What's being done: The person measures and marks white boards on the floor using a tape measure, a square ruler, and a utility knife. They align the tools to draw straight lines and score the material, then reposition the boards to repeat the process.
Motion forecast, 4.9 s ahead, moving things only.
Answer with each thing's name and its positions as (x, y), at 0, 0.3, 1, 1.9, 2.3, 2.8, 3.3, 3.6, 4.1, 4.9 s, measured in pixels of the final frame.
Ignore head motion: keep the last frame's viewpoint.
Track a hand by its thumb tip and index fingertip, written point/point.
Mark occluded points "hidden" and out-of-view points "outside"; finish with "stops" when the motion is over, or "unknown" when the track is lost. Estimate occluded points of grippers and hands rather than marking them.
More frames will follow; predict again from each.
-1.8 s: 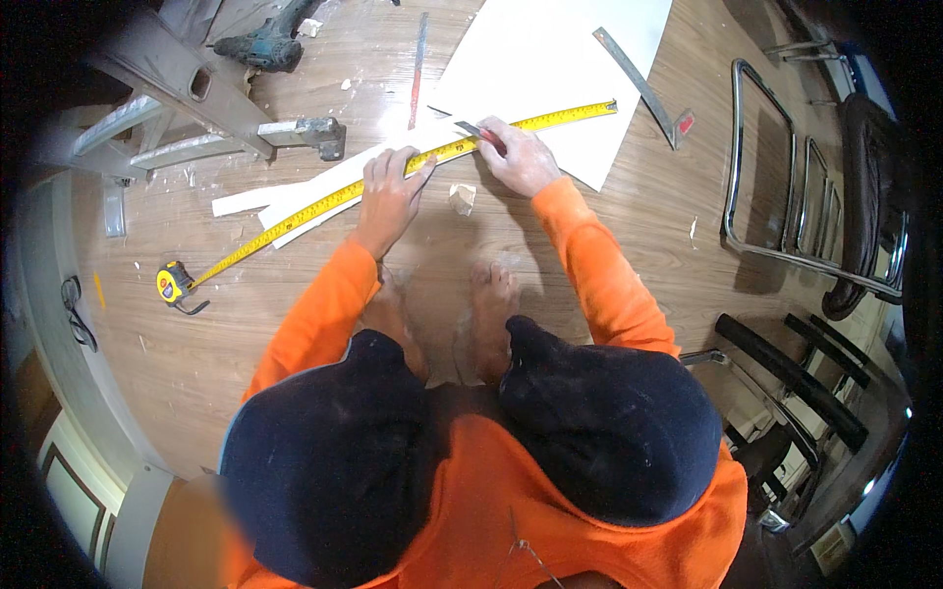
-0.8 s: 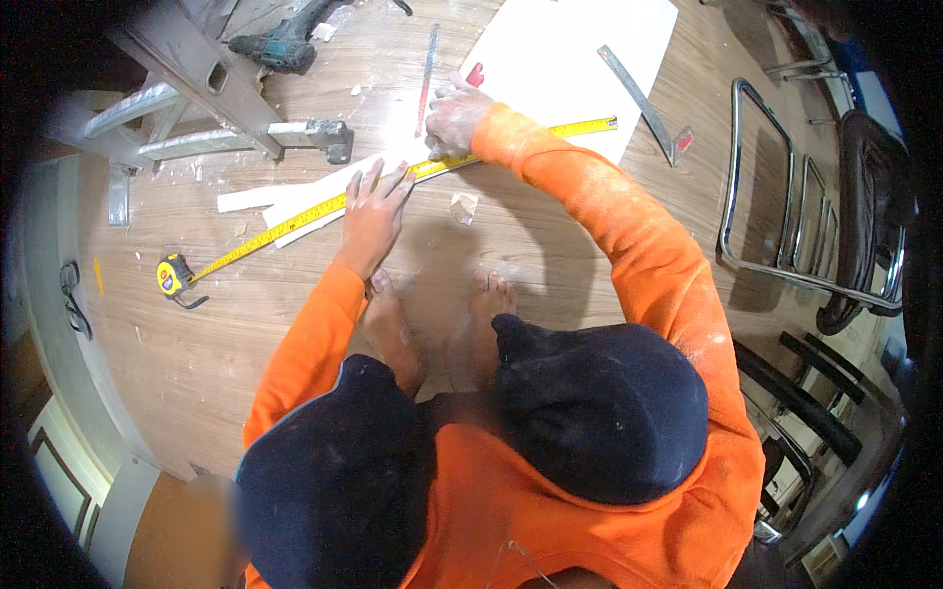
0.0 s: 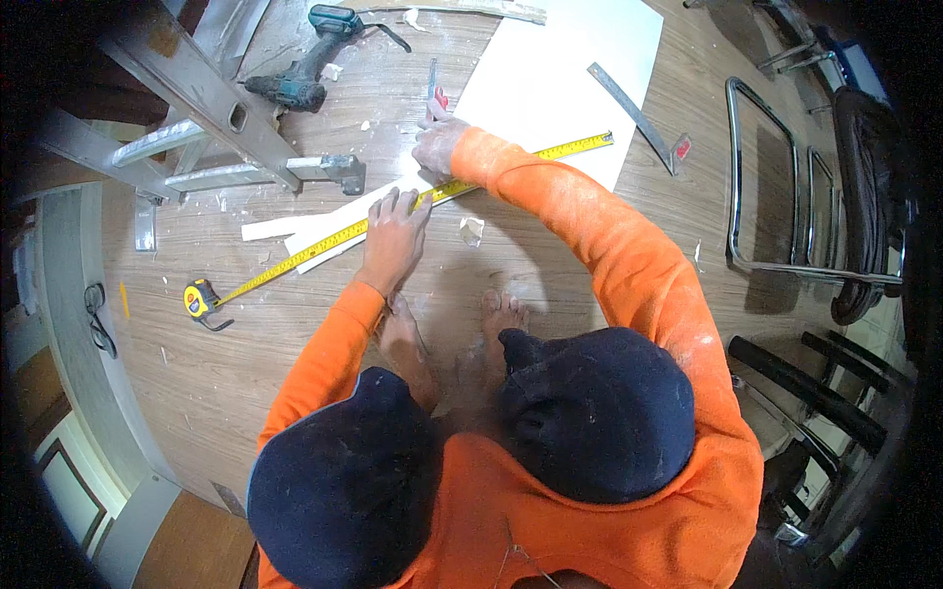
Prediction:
yellow tape measure: (354, 230) (351, 232) (349, 231) (355, 225) (350, 244) (612, 160) (605, 184) (296, 258) (341, 234) (339, 235)
red utility knife: (438, 106) (432, 109) (409, 112) (412, 109) (410, 123) (419, 119) (409, 144) (384, 107) (391, 130) (479, 22)
left hand: (419, 225)/(427, 198) (419, 225)/(425, 198) (417, 225)/(423, 200) (423, 228)/(431, 201) (416, 202)/(414, 186) (389, 166)/(389, 144) (408, 198)/(409, 170) (408, 231)/(410, 199) (419, 250)/(417, 217) (416, 242)/(421, 205)
right hand: (432, 171)/(435, 163) (432, 172)/(433, 164) (417, 171)/(415, 170) (418, 171)/(415, 169) (416, 174)/(411, 166) (388, 140)/(385, 133) (398, 167)/(396, 160) (387, 169)/(384, 165) (404, 193)/(403, 188) (443, 78)/(447, 70)

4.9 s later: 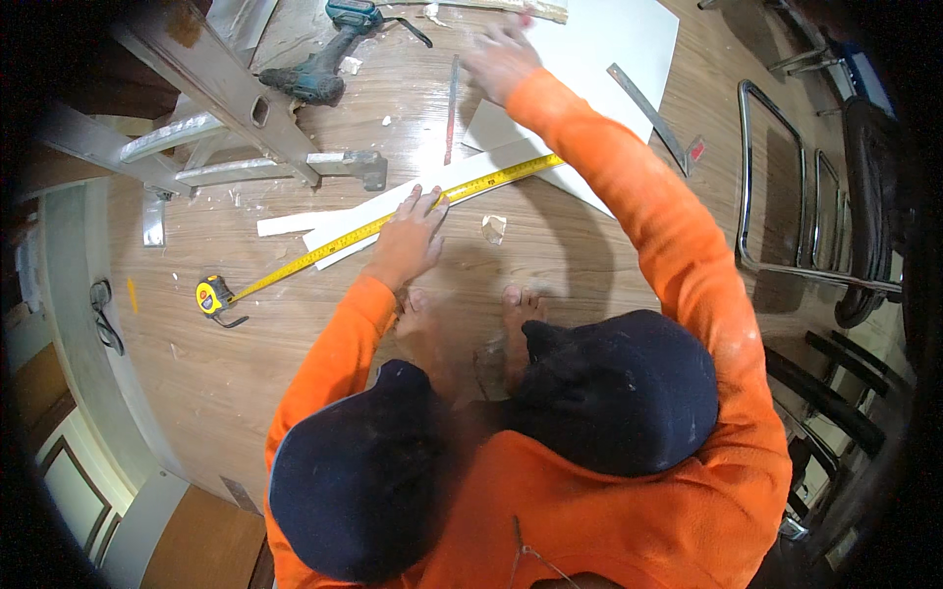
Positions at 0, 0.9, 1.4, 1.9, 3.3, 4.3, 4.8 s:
yellow tape measure: (368, 231) (457, 272) stops
red utility knife: (522, 25) (631, 227) stops
metal square ruler with red label: (656, 119) (657, 125) (664, 102) (476, 141) (465, 131) stops
long white board strip with brown back: (446, 175) (513, 155) (510, 156) (511, 169) (516, 142) (512, 147) (507, 146)
left hand: (438, 238)/(444, 200) (441, 237)/(446, 228) (409, 228)/(419, 197) (447, 202)/(444, 172) (491, 205)/(466, 157) stops
right hand: (470, 74)/(474, 66) (668, 156)/(680, 144) (661, 139)/(676, 126) (476, 179)/(492, 155) (518, 188)/(517, 156) stops

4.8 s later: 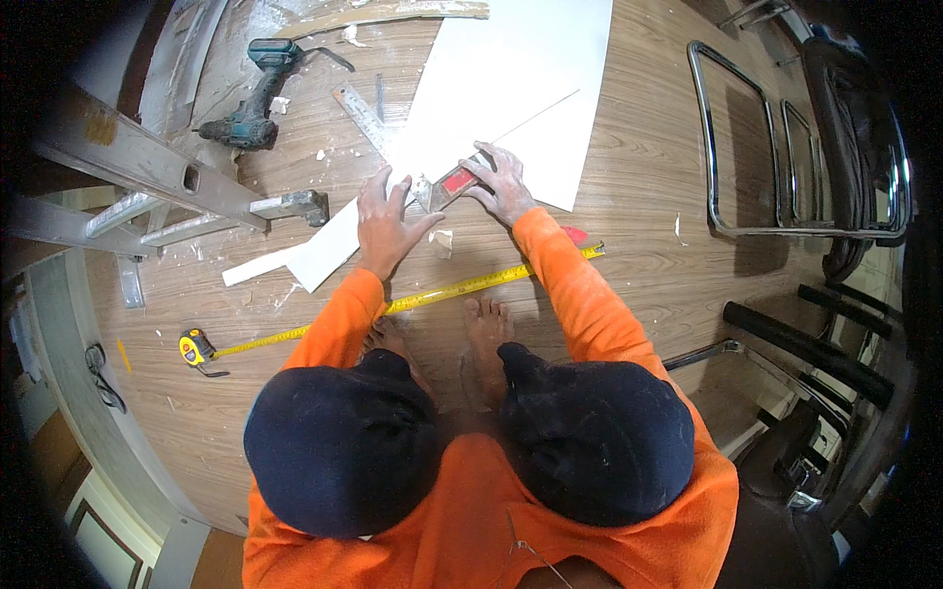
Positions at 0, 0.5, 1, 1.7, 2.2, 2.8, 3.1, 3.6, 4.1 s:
red utility knife: (575, 234) (575, 234) (575, 234) (575, 234) (575, 234) (575, 234) (575, 234) (575, 234) (518, 210)
right hand: (466, 195)/(461, 163) (466, 194)/(457, 165) (467, 194)/(457, 166) (466, 195)/(457, 168) (466, 194)/(458, 167) (457, 154)/(455, 129) (409, 115)/(396, 100) (408, 100)/(403, 87) (529, 213)/(538, 200)

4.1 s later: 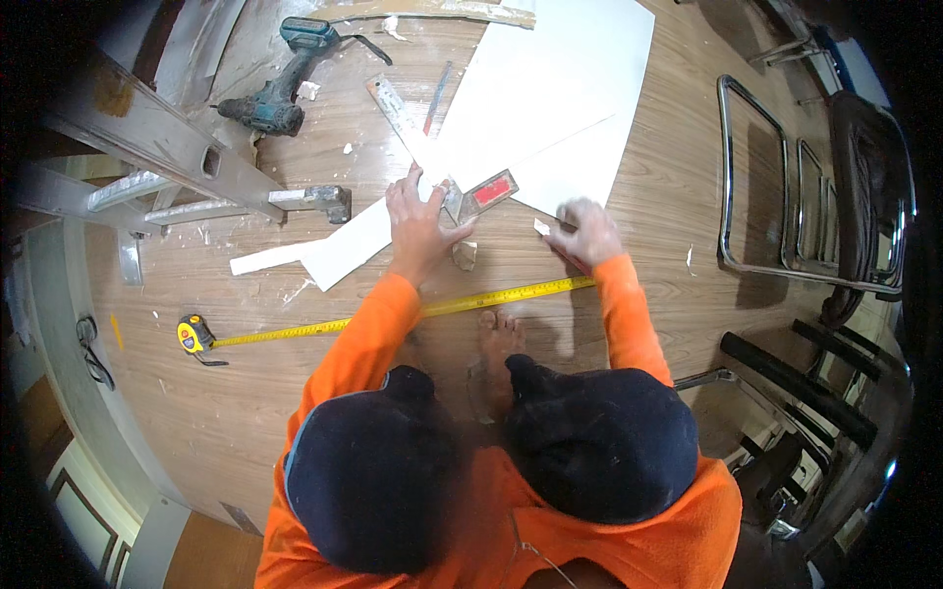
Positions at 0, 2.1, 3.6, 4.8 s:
red utility knife: (561, 240) (462, 173) (462, 171) (470, 199)
left hand: (467, 221)/(446, 184) (471, 207)/(438, 176) (463, 207)/(436, 171) (461, 196)/(433, 174)
right hand: (553, 231)/(562, 220) (469, 189)/(463, 163) (467, 185)/(457, 157) (475, 203)/(470, 195)

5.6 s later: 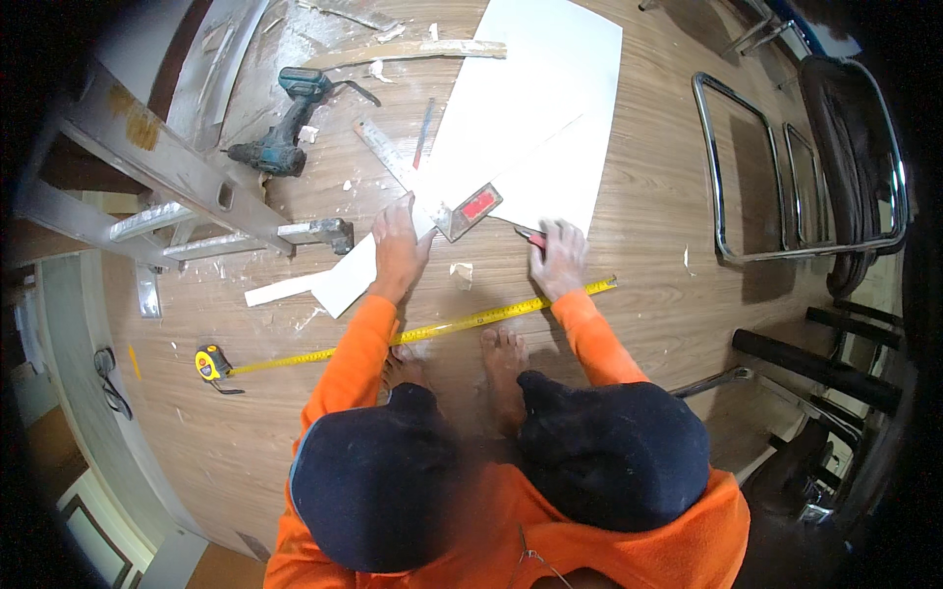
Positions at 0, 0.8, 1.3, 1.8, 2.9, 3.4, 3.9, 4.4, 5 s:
red utility knife: (535, 239) (548, 257) (548, 257) (548, 257) (548, 257) (548, 257) (546, 241) (411, 283) (370, 275)
metal square ruler with red label: (411, 180) (524, 156) (567, 130) (596, 141) stops
long white board strip with brown back: (442, 194) (431, 235) (426, 285) (452, 339) (445, 282) (453, 281) (416, 290) (379, 263) (390, 252)
left hand: (435, 233)/(409, 195) (416, 280)/(390, 252) (390, 345)/(360, 310) (432, 377)/(402, 329) (378, 335)/(379, 310) (363, 289)/(383, 290) (362, 290)/(322, 251) (351, 299)/(322, 250) (360, 295)/(327, 249)
right hand: (533, 249)/(540, 222) (574, 186)/(583, 184) (563, 181)/(588, 159) (432, 313)/(444, 310) (413, 355)/(437, 322) (419, 352)/(436, 334) (549, 242)/(552, 227) (399, 295)/(397, 271) (367, 295)/(358, 270)

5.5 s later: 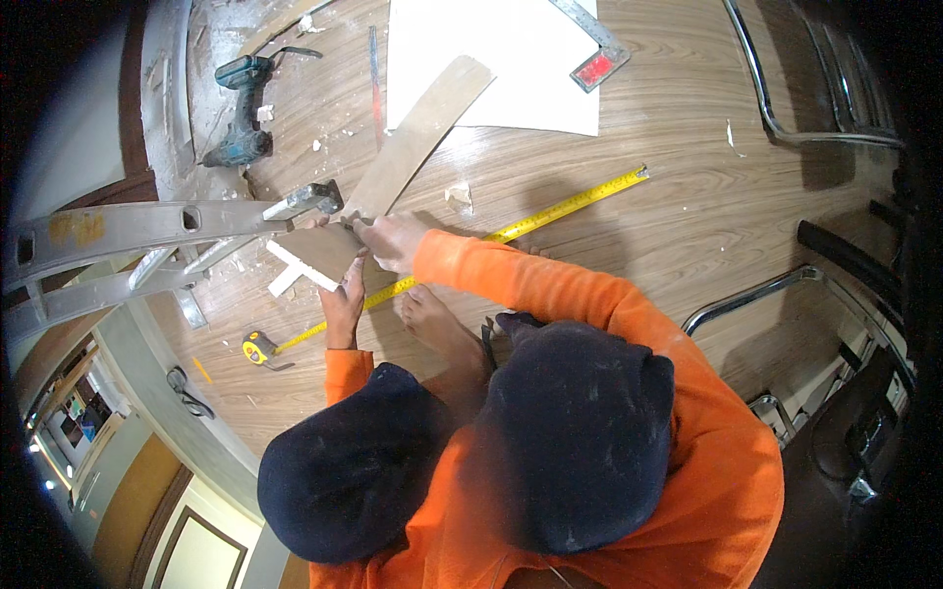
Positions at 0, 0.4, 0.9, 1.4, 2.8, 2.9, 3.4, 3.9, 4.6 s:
red utility knife: (362, 224) (395, 253) (421, 248) hidden (428, 239) (401, 228) (370, 226) (368, 225) (392, 241)
long white board strip with brown back: (367, 205) (364, 205) (366, 218) (365, 233) (372, 226) (371, 223) (374, 207) (377, 200) (379, 209)
left hand: (356, 258)/(323, 228) (360, 254)/(337, 230) (361, 270)/(312, 237) (342, 284)/(284, 248) (364, 264)/(332, 237) (367, 269)/(333, 240) (369, 263)/(325, 231) (382, 256)/(365, 238) (379, 258)/(347, 233)
right hand: (378, 251)/(370, 235) (408, 270)/(405, 259) (419, 241)/(392, 215) (386, 254)/(354, 233) (430, 237)/(437, 228) (407, 234)/(413, 229) (372, 228)/(376, 226) (380, 234)/(375, 224) (399, 246)/(393, 240)

